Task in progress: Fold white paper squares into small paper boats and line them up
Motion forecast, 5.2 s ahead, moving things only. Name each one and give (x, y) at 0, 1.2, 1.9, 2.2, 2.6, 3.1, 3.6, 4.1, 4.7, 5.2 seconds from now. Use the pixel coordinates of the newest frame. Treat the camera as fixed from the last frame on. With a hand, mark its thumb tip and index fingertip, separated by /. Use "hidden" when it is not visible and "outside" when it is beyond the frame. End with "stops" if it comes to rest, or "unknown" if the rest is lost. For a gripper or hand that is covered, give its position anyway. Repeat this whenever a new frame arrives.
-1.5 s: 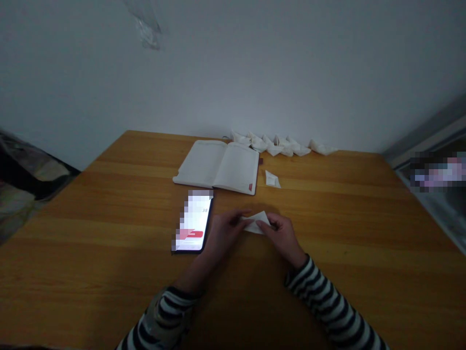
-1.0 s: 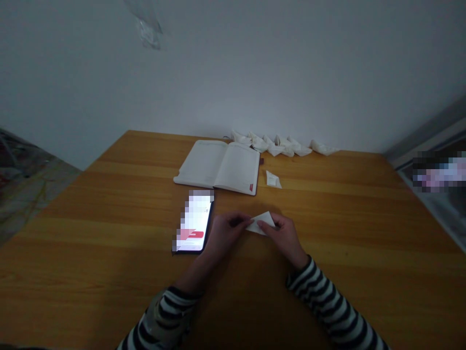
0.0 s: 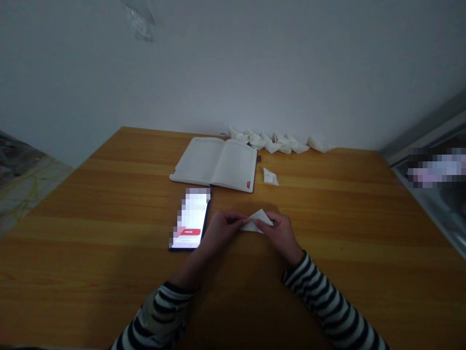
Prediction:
white origami paper: (258, 221) (252, 213) (250, 214) (249, 216) (250, 219) (250, 215) (252, 213) (250, 208) (250, 209) (247, 206)
left hand: (250, 220)/(251, 223) (250, 216)/(250, 229) (249, 215)/(250, 225) (243, 214)/(240, 227) (247, 218)/(243, 232) (243, 211)/(245, 220) (239, 209)/(240, 203) (243, 213)/(246, 208) (248, 213)/(248, 210) (238, 209)/(236, 206)
right hand: (255, 220)/(255, 225) (265, 211)/(262, 210) (266, 211)/(261, 209) (262, 216)/(259, 221) (255, 223)/(261, 229) (259, 216)/(258, 222) (264, 214)/(255, 214) (259, 219)/(258, 209) (262, 214)/(261, 210) (258, 217)/(256, 214)

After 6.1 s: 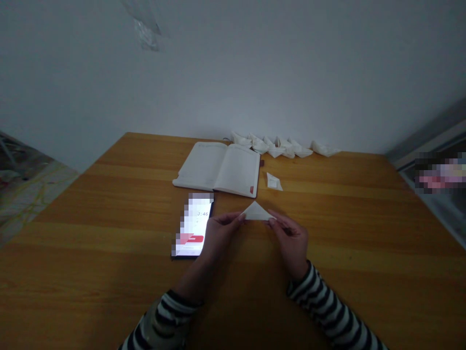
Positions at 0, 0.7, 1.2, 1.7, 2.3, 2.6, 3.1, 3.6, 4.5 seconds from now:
white origami paper: (256, 212) (257, 216) (258, 224) (259, 222) (262, 223) (264, 222) (255, 230) (257, 227) (252, 229)
left hand: (246, 216)/(244, 217) (249, 220)/(251, 206) (259, 233)/(259, 209) (258, 230)/(254, 206) (262, 230)/(271, 219) (263, 233)/(273, 222) (256, 232)/(265, 216) (260, 230)/(261, 214) (251, 217)/(250, 222)
right hand: (270, 220)/(269, 214) (271, 217)/(263, 230) (265, 219)/(261, 231) (262, 224)/(256, 213) (262, 226)/(258, 219) (263, 225)/(259, 215) (261, 236)/(254, 218) (267, 226)/(258, 225) (253, 236)/(253, 211)

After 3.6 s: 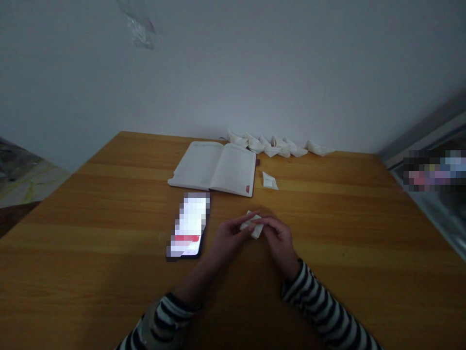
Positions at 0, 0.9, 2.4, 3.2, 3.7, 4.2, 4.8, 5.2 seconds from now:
left hand: (256, 229)/(257, 213) (247, 216)/(246, 221) (252, 227)/(250, 226) (248, 219)/(250, 212) (248, 217)/(253, 224) (252, 222)/(251, 235) stops
right hand: (263, 225)/(254, 224) (249, 235)/(249, 210) (260, 226)/(265, 230) (261, 224)/(263, 227) (262, 219)/(264, 224) (257, 224)/(259, 224) (256, 229)/(254, 208) (257, 226)/(255, 212)

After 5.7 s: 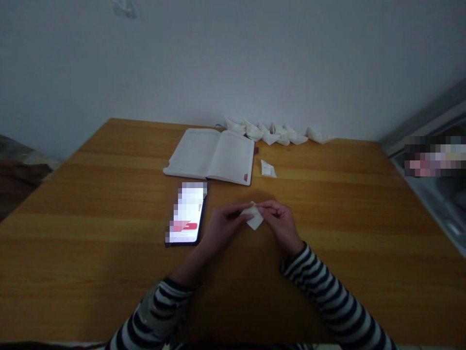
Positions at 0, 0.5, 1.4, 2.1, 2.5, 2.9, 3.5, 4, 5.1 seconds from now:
white origami paper: (253, 216) (250, 211) (249, 210) (251, 213) (250, 216) (252, 221) (248, 216) (251, 209) (258, 206)
left hand: (252, 215)/(254, 206) (246, 212)/(248, 204) (241, 213)/(246, 208) (243, 215)/(244, 217) (249, 218)/(251, 219) (248, 212)/(256, 205) (247, 211)/(248, 223) (247, 209)/(249, 202) (252, 214)/(259, 208)
right hand: (259, 209)/(257, 209) (253, 218)/(252, 208) (256, 214)/(254, 215) (262, 212)/(258, 217) (256, 214)/(255, 220) (258, 208)/(261, 218) (254, 214)/(254, 215) (259, 208)/(256, 204) (256, 211)/(252, 202)

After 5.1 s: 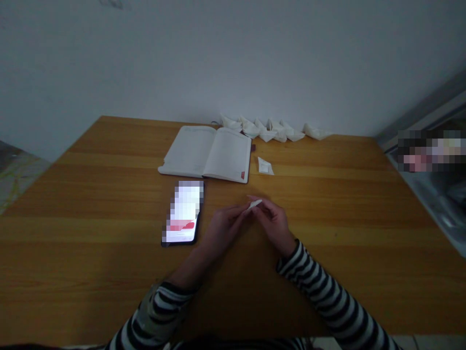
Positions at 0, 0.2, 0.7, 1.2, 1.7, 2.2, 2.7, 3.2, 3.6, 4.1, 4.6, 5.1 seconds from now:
white origami paper: (255, 204) (255, 205) (253, 203) (251, 210) (247, 207) (243, 213) (245, 213) (248, 208) (248, 210) (248, 211) (246, 211) (244, 210)
left hand: (249, 212)/(256, 206) (250, 214)/(257, 205) (251, 214)/(258, 204) (248, 218)/(253, 208) (244, 210)/(249, 200) (248, 211)/(245, 212) (245, 209)/(246, 214) (240, 218)/(252, 201) (246, 215)/(251, 201) (245, 217)/(248, 209) (244, 219)/(247, 218) (237, 203)/(235, 204)
right hand: (253, 209)/(249, 200) (253, 209)/(248, 200) (253, 210)/(248, 196) (248, 216)/(246, 198) (259, 209)/(250, 206) (247, 213)/(245, 212) (248, 213)/(245, 216) (251, 211)/(246, 209) (252, 212)/(244, 205) (251, 214)/(245, 212) (249, 215)/(249, 218) (255, 212)/(251, 212)

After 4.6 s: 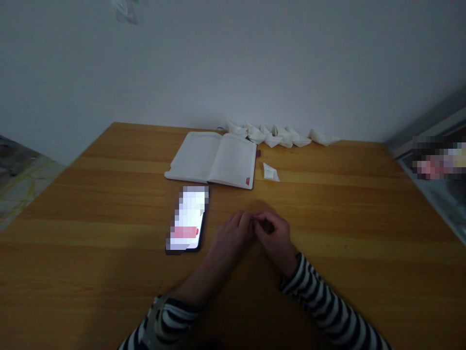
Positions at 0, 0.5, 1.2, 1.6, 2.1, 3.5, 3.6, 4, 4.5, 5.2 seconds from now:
left hand: (249, 226)/(252, 225) (242, 210)/(240, 210) (251, 227)/(254, 221) (251, 220)/(249, 219) (249, 219)/(245, 215) (244, 219)/(252, 213) (245, 219)/(252, 214) (247, 222)/(250, 228) (253, 224)/(256, 223) (254, 224)/(258, 226)
right hand: (254, 223)/(254, 226) (260, 220)/(256, 219) (263, 218)/(262, 221) (263, 218)/(261, 222) (264, 216)/(266, 217) (260, 219)/(258, 207) (260, 220)/(258, 209) (267, 218)/(263, 219) (269, 217)/(265, 220) (265, 219)/(263, 226)

